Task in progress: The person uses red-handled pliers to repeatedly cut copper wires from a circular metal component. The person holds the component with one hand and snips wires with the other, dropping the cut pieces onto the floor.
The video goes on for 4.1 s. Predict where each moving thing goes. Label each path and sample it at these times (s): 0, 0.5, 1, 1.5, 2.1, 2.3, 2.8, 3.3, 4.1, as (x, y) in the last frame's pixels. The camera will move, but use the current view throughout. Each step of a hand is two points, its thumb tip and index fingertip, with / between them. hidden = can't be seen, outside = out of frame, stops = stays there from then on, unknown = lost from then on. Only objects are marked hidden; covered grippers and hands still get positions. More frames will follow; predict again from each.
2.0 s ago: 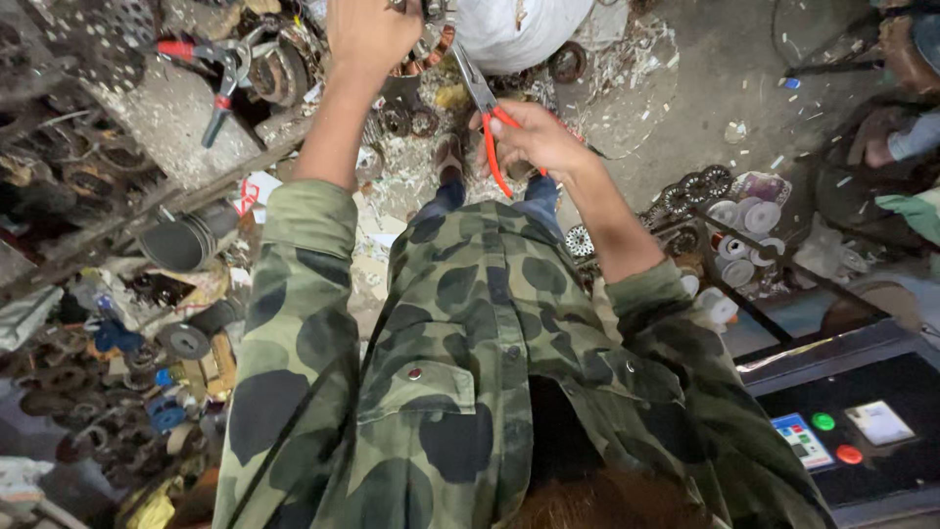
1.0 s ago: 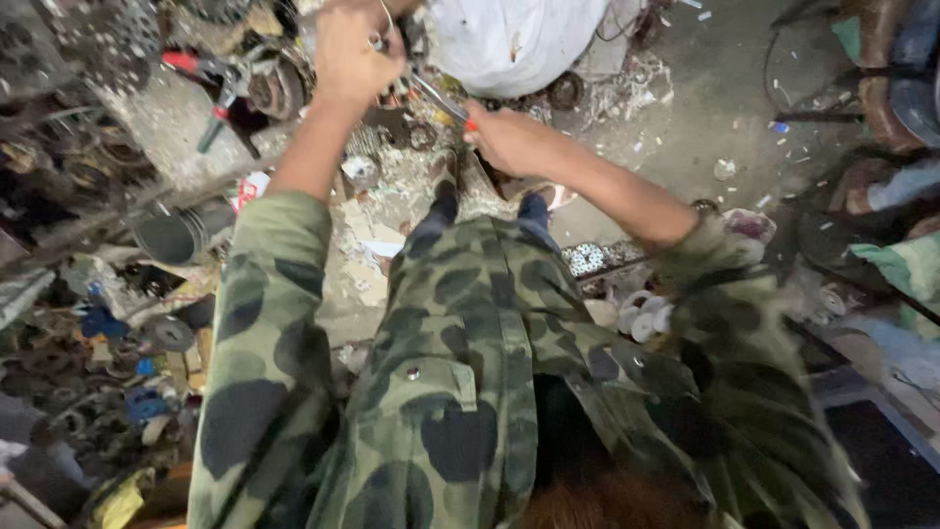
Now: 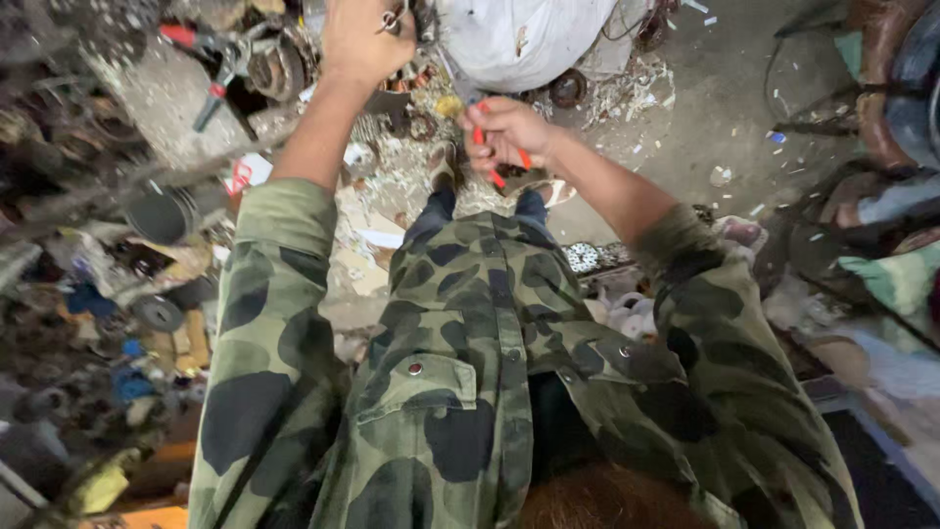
red-handled long-nose pliers: (474, 103) (498, 108) (478, 107) (483, 105) (475, 109) (463, 119) (449, 109) (456, 102) (460, 89)
circular metal stator with copper coils: (391, 41) (390, 35) (393, 36) (397, 47) (402, 55) (405, 59) (406, 43) stops
left hand: (406, 12)/(394, 2) (391, 3)/(377, 7) (387, 5)/outside (394, 10)/(386, 13) (403, 21)/(392, 26) (406, 31)/(412, 15) (405, 16)/outside unknown
right hand: (469, 109)/(471, 131) (508, 128)/(510, 102) (491, 125)/(487, 93) (502, 127)/(495, 90) (500, 144)/(491, 118) (471, 141)/(471, 126) (446, 128)/(443, 124) (450, 123)/(462, 86) (458, 115)/(467, 92)

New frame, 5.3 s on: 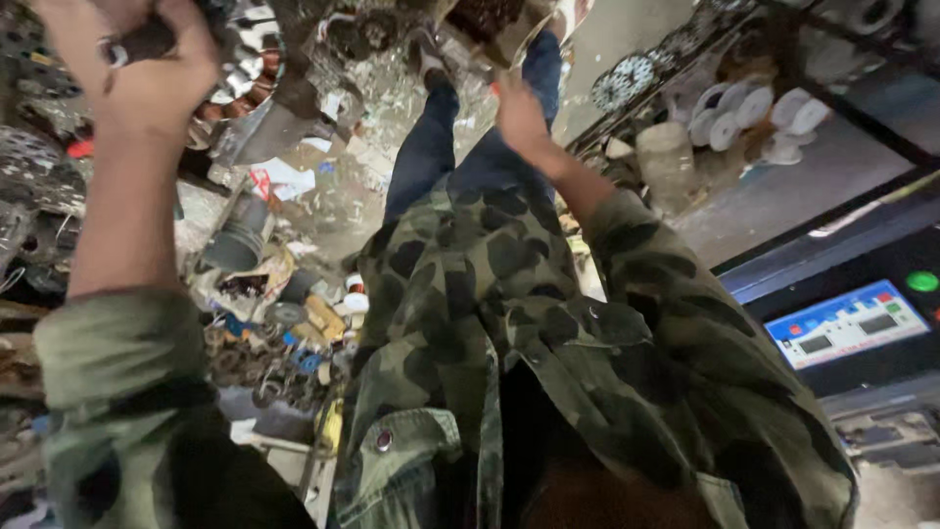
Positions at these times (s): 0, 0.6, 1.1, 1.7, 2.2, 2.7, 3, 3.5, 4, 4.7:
red-handled long-nose pliers: (495, 85) (519, 92) (544, 99) (351, 94) (348, 88) (348, 109) (345, 110) (331, 94) (402, 76) (598, 200)
circular metal stator with copper coils: (198, 47) (199, 26) (200, 5) (193, 13) (198, 67) (202, 83) (185, 63) (194, 55) (184, 68) (188, 50)
right hand: (502, 99)/(495, 70) (511, 96)/(515, 87) (528, 109)/(522, 102) (366, 112)/(358, 123) (365, 111)/(359, 122) (374, 123)/(362, 98) (358, 137)/(350, 118) (340, 107)/(352, 128) (402, 96)/(399, 95) (578, 187)/(580, 190)

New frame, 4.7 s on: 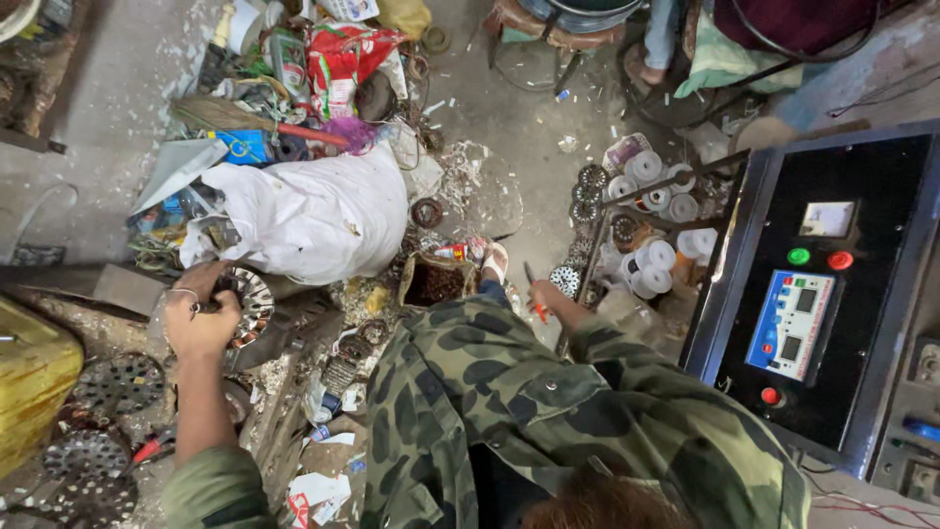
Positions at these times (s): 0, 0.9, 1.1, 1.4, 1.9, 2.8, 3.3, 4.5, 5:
red-handled long-nose pliers: (536, 298) (451, 243) (385, 277) (334, 280) (331, 292) (333, 293) (326, 293) hidden hidden
circular metal stator with copper coils: (229, 306) (238, 305) (232, 314) (234, 328) (242, 336) (246, 322) (248, 314) (288, 325) (264, 313)
left hand: (220, 288)/(221, 259) (214, 295)/(202, 301) (219, 300)/(212, 308) (212, 311)/(211, 328) (214, 321)/(215, 329) unknown
right hand: (515, 296)/(521, 299) (453, 257)/(446, 247) (399, 285)/(391, 275) (354, 287)/(326, 274) (349, 296)/(322, 280) (348, 295)/(329, 283) (332, 304)/(328, 301) (355, 274)/(343, 259) (471, 281)/(472, 276)

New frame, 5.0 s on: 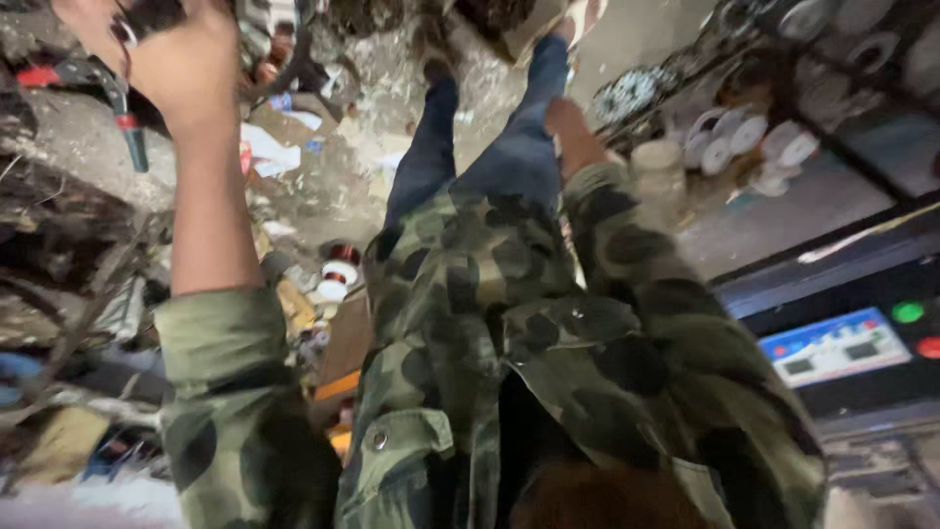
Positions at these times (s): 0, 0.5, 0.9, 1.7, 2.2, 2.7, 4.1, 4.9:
red-handled long-nose pliers: hidden (535, 31) (425, 94) (365, 103) (405, 101) (383, 83) (486, 88) (411, 76)
circular metal stator with copper coils: (239, 38) outside outside (242, 22) (256, 38) (251, 28) (235, 28) (258, 31)
right hand: (525, 96)/(529, 90) (528, 56)/(522, 49) (439, 118)/(425, 112) (366, 122)/(369, 122) (409, 125)/(408, 117) (394, 110)/(392, 113) (503, 108)/(485, 72) (437, 93)/(404, 53)

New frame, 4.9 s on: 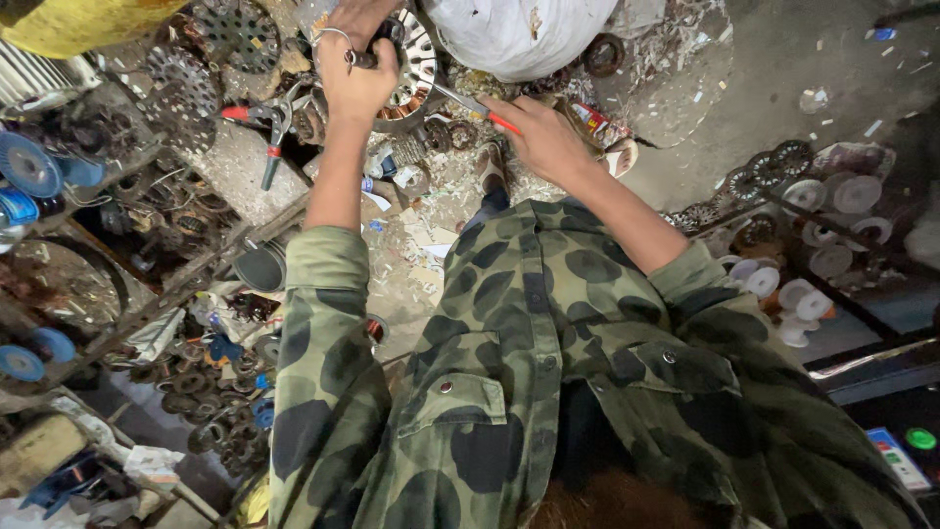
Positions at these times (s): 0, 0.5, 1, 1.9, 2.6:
red-handled long-nose pliers: (485, 112) (480, 114) (462, 111) (456, 98) (452, 112)
circular metal stator with copper coils: (385, 68) (383, 66) (379, 71) (369, 57) (376, 57)
left hand: (380, 39)/(388, 5) (381, 47)/(390, 4) (382, 49)/(384, 6) (365, 30)/outside (369, 23)/outside
right hand: (502, 127)/(483, 94) (500, 147)/(493, 131) (467, 140)/(471, 130) (464, 119)/(461, 109) (453, 129)/(441, 127)

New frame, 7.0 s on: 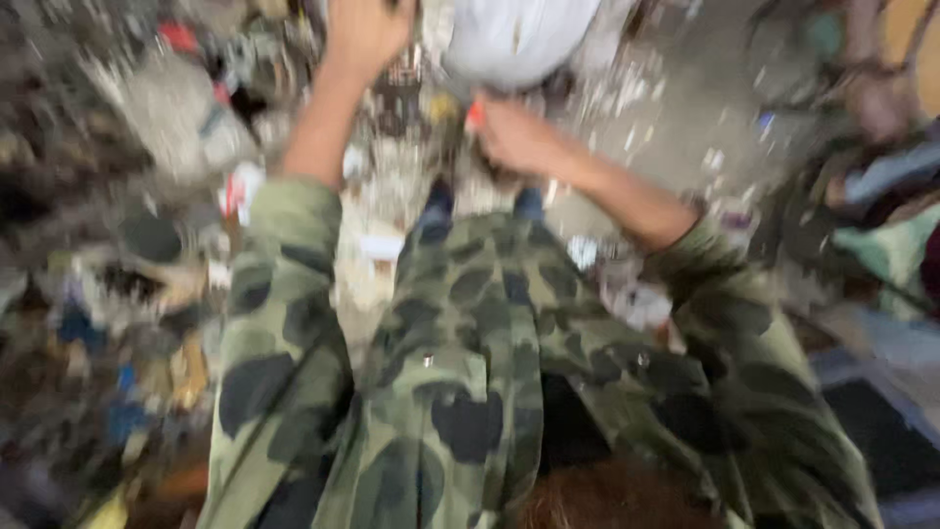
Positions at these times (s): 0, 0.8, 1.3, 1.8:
red-handled long-nose pliers: (474, 112) (476, 132) (463, 106) (513, 135)
left hand: (403, 17)/(408, 2) (405, 2)/outside outside outside
right hand: (477, 131)/(484, 128) (470, 143)/(459, 138) (464, 108)/(458, 125) (511, 146)/(501, 138)

